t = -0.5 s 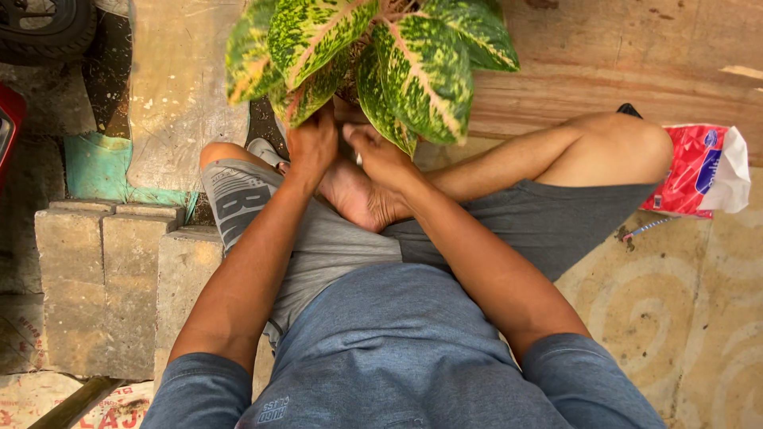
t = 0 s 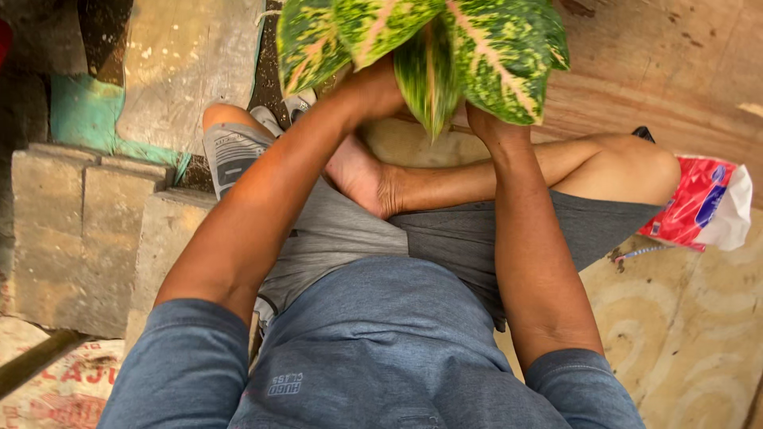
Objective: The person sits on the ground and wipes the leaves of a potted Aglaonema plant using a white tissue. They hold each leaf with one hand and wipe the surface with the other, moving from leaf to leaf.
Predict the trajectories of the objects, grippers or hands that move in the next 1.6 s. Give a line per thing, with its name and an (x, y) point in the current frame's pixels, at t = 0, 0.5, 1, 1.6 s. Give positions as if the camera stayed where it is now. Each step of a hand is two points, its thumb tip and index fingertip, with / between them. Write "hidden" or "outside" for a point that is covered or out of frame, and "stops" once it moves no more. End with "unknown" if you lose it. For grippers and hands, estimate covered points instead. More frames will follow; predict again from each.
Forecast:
potted Aglaonema plant with yellow-green leaves: (423, 50) (428, 27) (415, 14) outside
small white tissue: (411, 101) (452, 62) (449, 61) (444, 58)
left hand: (434, 76)/(436, 44) (436, 30)/(443, 20) (428, 17)/(441, 1) (434, 22)/(446, 9)
right hand: (463, 68)/(461, 57) (431, 58)/(431, 49) (421, 56)/(432, 44) (431, 58)/(436, 41)

